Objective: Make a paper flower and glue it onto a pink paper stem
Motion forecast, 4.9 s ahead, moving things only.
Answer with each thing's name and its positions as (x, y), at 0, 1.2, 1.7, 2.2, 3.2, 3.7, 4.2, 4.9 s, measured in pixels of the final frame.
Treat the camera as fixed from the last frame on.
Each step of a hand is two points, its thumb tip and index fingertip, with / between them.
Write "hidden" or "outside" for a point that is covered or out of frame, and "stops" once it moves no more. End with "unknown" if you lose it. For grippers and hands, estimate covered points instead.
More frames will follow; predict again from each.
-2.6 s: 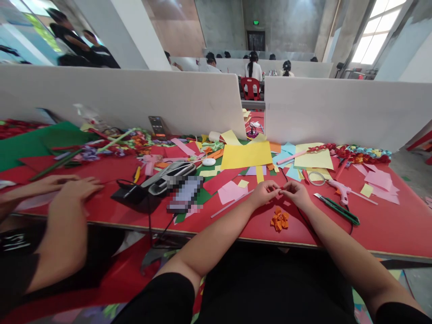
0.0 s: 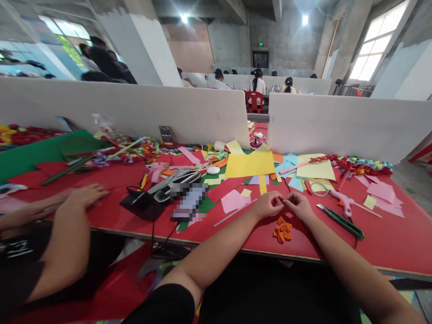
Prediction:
left hand: (285, 206)/(283, 203) (286, 204)/(284, 202) (286, 204)/(284, 203) (287, 203)/(284, 202) (285, 198)/(280, 201) (285, 199)/(285, 196) stops
right hand: (282, 200)/(287, 203) (283, 199)/(287, 203) (283, 200)/(288, 204) (285, 199)/(287, 202) (285, 197)/(286, 194) stops

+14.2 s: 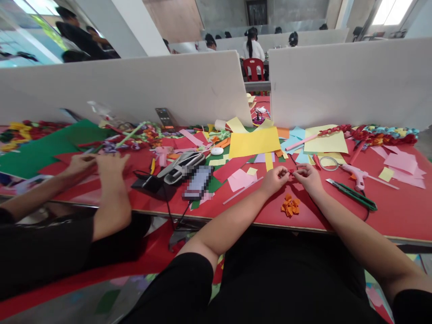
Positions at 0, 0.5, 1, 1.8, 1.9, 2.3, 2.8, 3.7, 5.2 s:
right hand: (290, 173)/(296, 168) (291, 175)/(295, 171) (292, 176)/(294, 172) (291, 175)/(291, 173) (291, 176)/(291, 174) (292, 177)/(293, 177) (292, 177)/(294, 178) (293, 179)/(292, 180) (290, 177)/(292, 174)

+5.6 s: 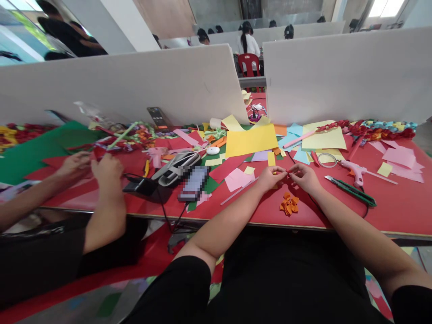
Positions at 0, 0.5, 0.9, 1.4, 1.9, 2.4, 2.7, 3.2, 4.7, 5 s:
left hand: (291, 172)/(285, 173) (288, 173)/(287, 174) (286, 175)/(286, 175) (285, 182)/(284, 182) (285, 180)/(286, 178) (286, 178)/(284, 179) stops

